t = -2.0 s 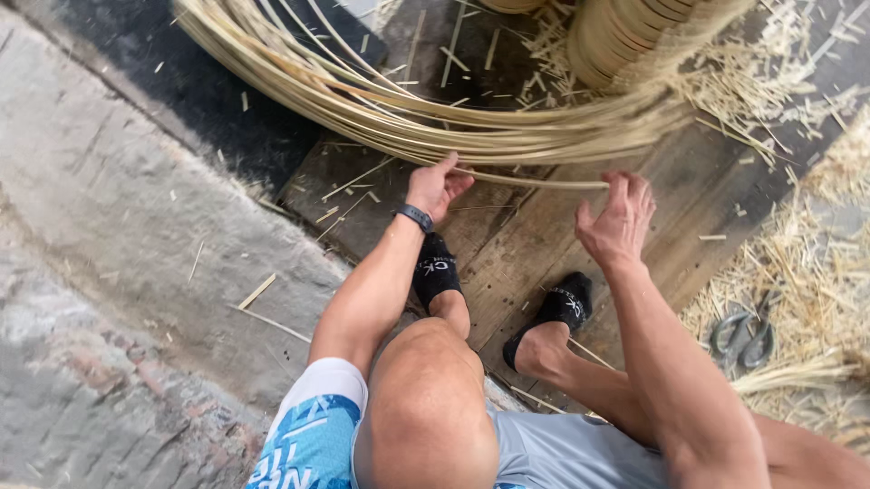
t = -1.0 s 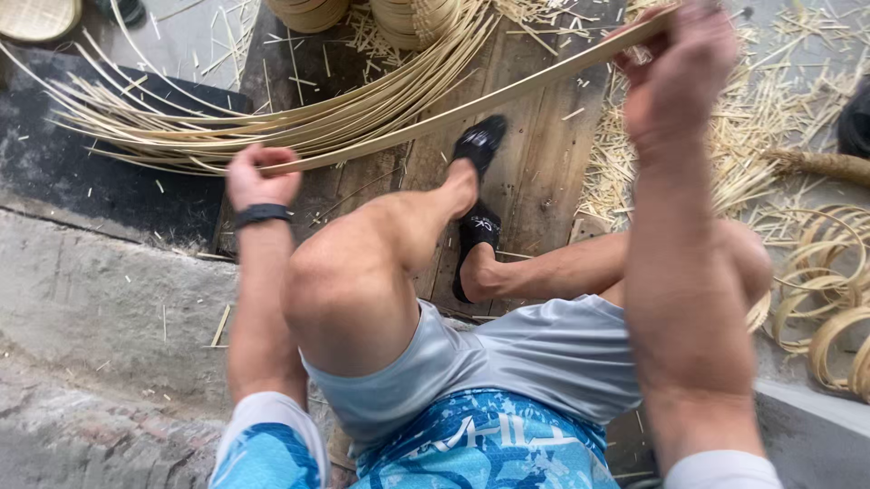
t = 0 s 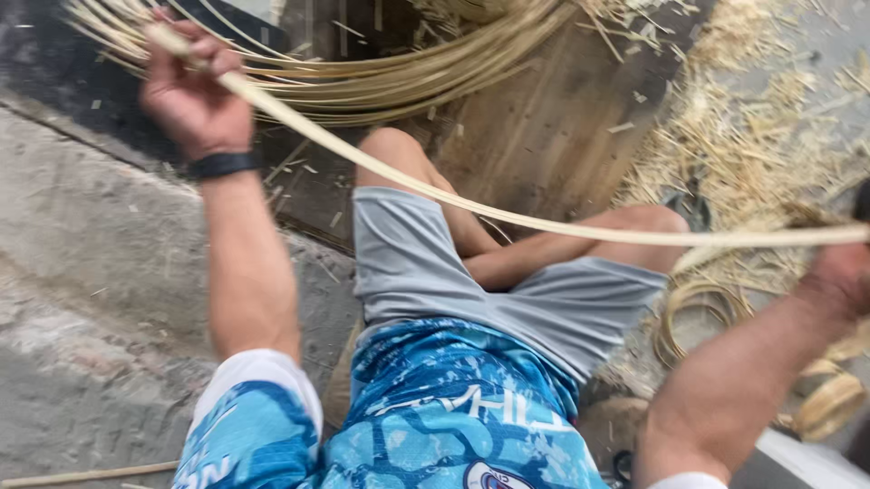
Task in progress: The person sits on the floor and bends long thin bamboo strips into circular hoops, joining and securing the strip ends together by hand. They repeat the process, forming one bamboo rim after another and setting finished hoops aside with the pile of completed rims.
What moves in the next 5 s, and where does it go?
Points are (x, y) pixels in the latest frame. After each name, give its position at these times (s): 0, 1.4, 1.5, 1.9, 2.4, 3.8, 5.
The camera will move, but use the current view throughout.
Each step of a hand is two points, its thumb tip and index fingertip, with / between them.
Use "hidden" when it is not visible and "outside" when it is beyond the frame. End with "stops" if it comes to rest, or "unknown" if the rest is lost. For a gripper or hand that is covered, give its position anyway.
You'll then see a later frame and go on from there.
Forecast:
wide bamboo strip (hoop): (476, 208) (660, 180) (663, 182) (555, 240) (550, 265) (494, 277) (523, 268)
left hand: (133, 31)/(158, 19) (529, 222)/(527, 224) (529, 223)/(527, 225) (513, 241)/(514, 239) (165, 192)/(97, 206) (523, 195)/(503, 211) (514, 265)/(526, 268)
right hand: outside/(867, 183) (589, 207)/(593, 197) (589, 208)/(593, 200) (712, 204)/(720, 192) (806, 285)/outside (574, 242)/(532, 226) (547, 278)/(558, 259)

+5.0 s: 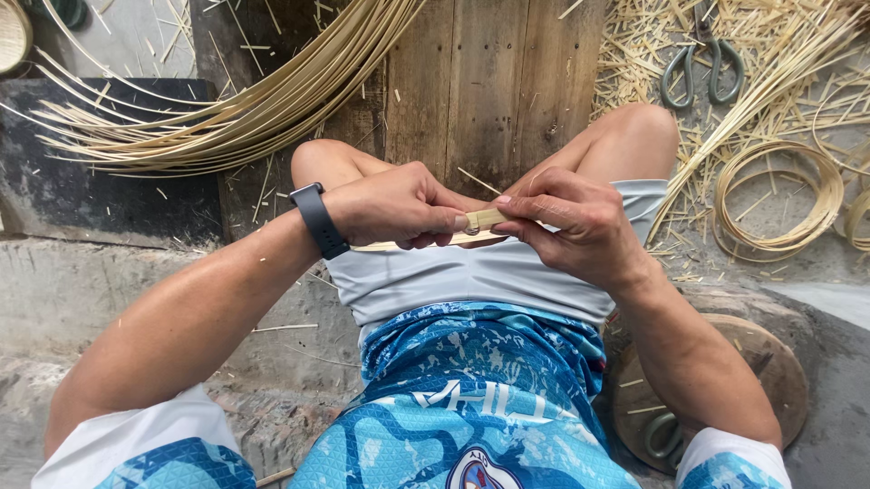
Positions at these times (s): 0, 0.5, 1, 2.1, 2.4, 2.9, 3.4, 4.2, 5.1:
wide bamboo strip (hoop): (476, 225) (518, 215) (561, 206) (538, 188) (518, 123) (460, 102) (438, 94) (413, 93) (366, 81)
bundle of thin bamboo ties: (748, 102) (748, 102) (748, 102) (748, 102) (748, 102) (748, 102) (768, 115) outside (652, 40)
scissors: (701, 57) (701, 57) (701, 57) (701, 57) (701, 57) (701, 57) (701, 57) (701, 57) (692, 72)
left hand: (468, 224)/(491, 221) (483, 216)/(491, 226) (370, 152)/(402, 171) (423, 259)/(444, 252) (421, 222)/(428, 232) (377, 205)/(389, 205) (364, 198)/(376, 197) (344, 203)/(362, 202) (302, 214)/(325, 209)
right hand: (501, 228)/(500, 205) (511, 229)/(518, 193) (634, 157)/(585, 141) (664, 120)/(624, 118) (755, 144)/(744, 144) (646, 207)/(644, 208) (636, 196)/(669, 207) (778, 88)/(781, 81) (663, 117)/(703, 103)

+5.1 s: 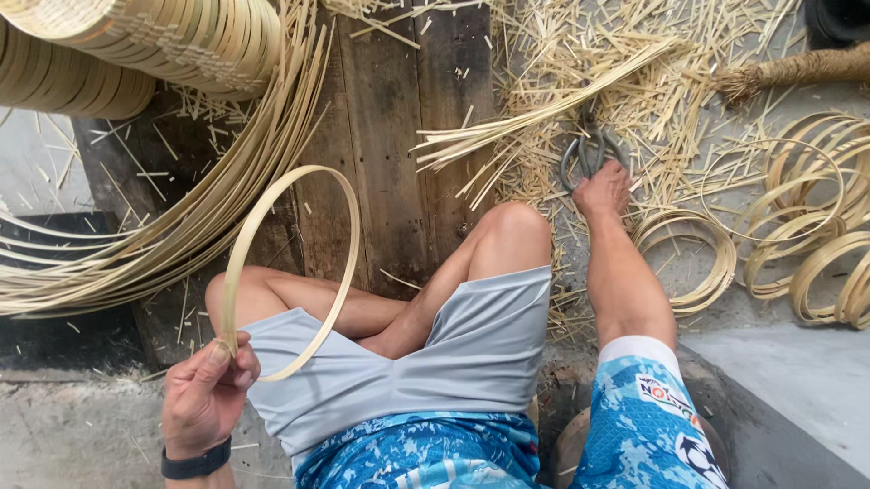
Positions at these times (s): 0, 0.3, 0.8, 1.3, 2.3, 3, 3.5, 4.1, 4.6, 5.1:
wide bamboo strip (hoop): (272, 201) (281, 196) (275, 183) (283, 185) (330, 212) (348, 248) (334, 258) (346, 254) (286, 241) (93, 300)
bundle of thin bamboo ties: (557, 106) (557, 106) (566, 199) (578, 122) (429, 201) stops
scissors: (590, 149) (582, 266) (584, 314) stops
thin bamboo binding strip: hidden hidden hidden hidden (392, 114) (431, 280) (434, 286) (430, 287) (395, 296) (450, 190)
thin bamboo sliver: hidden hidden hidden hidden hidden hidden (387, 326) (393, 320) (284, 354) (82, 418)
left hand: (217, 354)/(245, 338) (224, 344)/(250, 332) (205, 358)/(234, 346) (218, 353)/(244, 337) (309, 297)/(330, 299) (321, 344)/(334, 333) (310, 354)/(324, 342) (311, 348)/(325, 339) (263, 345)/(286, 337) (133, 388)/(155, 361)
right hand: (578, 176)/(612, 160) (576, 270)/(608, 268) (568, 182)/(563, 192) (585, 114)/(585, 121) (359, 99)/(341, 97) (356, 327)/(358, 319) (354, 335)/(358, 328) (350, 345)/(353, 339) (418, 306)/(411, 306) (470, 153)/(456, 155)

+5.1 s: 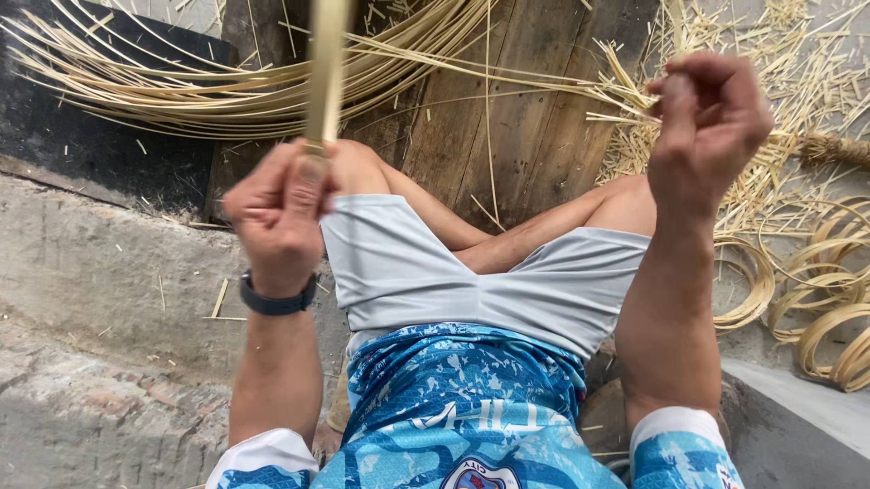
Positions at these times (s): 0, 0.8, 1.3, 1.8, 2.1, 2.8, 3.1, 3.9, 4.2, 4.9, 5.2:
wide bamboo strip (hoop): (326, 61) (495, 120) (489, 118) (501, 129) (518, 143) (539, 124) (492, 122) (464, 151) (472, 88) (529, 119) (498, 119)
thin bamboo binding strip: (647, 102) (610, 225) (598, 226) (599, 226) (555, 200) (393, 51) (549, 150) (406, 150) (290, 158) (460, 66) (547, 222)
left hand: (315, 164)/(333, 153) (425, 208)/(436, 205) (419, 220)/(432, 209) (428, 218)/(436, 229) (439, 226)/(447, 227) (454, 205)/(454, 214) (434, 187)/(438, 195) (453, 185)/(455, 196) (410, 162)/(416, 179) (451, 192)/(466, 193) (435, 177)/(428, 208)
right hand: (688, 71)/(680, 66) (504, 229)/(506, 229) (501, 236)/(502, 236) (496, 230)/(499, 230) (421, 171)/(449, 179) (398, 153)/(415, 160) (515, 194)/(504, 204) (464, 177)/(464, 162) (399, 216)/(411, 216) (491, 133)/(491, 120) (535, 226)/(526, 210)

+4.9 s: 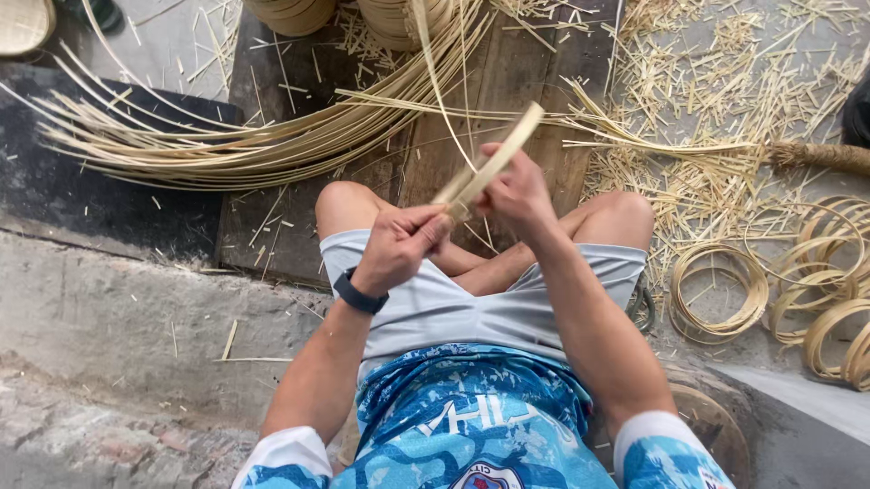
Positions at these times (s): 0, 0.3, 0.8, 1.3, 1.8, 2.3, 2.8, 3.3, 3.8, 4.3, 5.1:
wide bamboo strip (hoop): (507, 149) (480, 152) (510, 162) (490, 155) (489, 159) (511, 172) (509, 141) (499, 161) (504, 160) (478, 142) (499, 125)
thin bamboo binding strip: (442, 109) (533, 241) (488, 217) (487, 207) (459, 236) (438, 220) (445, 199) (454, 226) (403, 153) (461, 215) (370, 149)
left hand: (442, 221)/(457, 221) (427, 208)/(422, 237) (444, 232)/(456, 233) (437, 231)/(435, 253) (433, 231)/(438, 251) (440, 242)/(448, 252) (453, 231)/(451, 253) (434, 221)/(438, 237) (445, 224)/(451, 236) (437, 198)/(444, 211) (460, 230)/(475, 211)
right hand: (476, 165)/(475, 154) (522, 245)/(514, 232) (460, 224)/(457, 226) (493, 231)/(480, 233) (482, 247)/(477, 246) (442, 208)/(448, 211) (441, 218)/(449, 201) (472, 196)/(467, 208) (449, 221)/(445, 216) (488, 229)/(478, 230) (472, 218)/(474, 202)

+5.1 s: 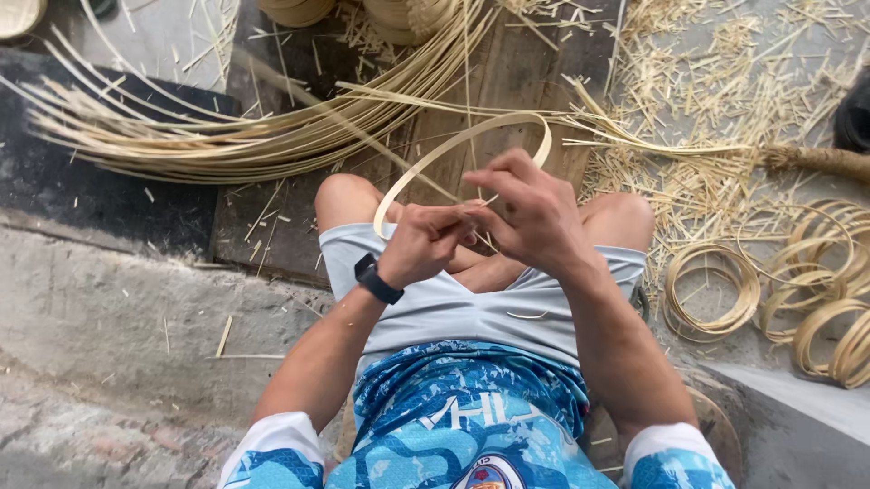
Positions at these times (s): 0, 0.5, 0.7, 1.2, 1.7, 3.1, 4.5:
wide bamboo strip (hoop): (503, 121) (573, 190) (563, 168) (524, 112) (522, 116) (380, 234) (551, 133)
thin bamboo binding strip: (374, 143) (520, 148) (454, 156) (485, 214) (391, 192) (434, 202) hidden
left hand: (461, 226)/(477, 208) (480, 244)/(488, 250) (478, 239)/(492, 228) (462, 197)/(468, 201) (461, 224)/(469, 205) (416, 211)/(421, 207) (383, 129)/(381, 125)
right hand: (475, 213)/(478, 198) (480, 184)/(473, 195) (461, 171)/(452, 189) (498, 228)/(493, 232) (468, 211)/(468, 204) (437, 208)/(440, 212) (648, 164)/(617, 177)

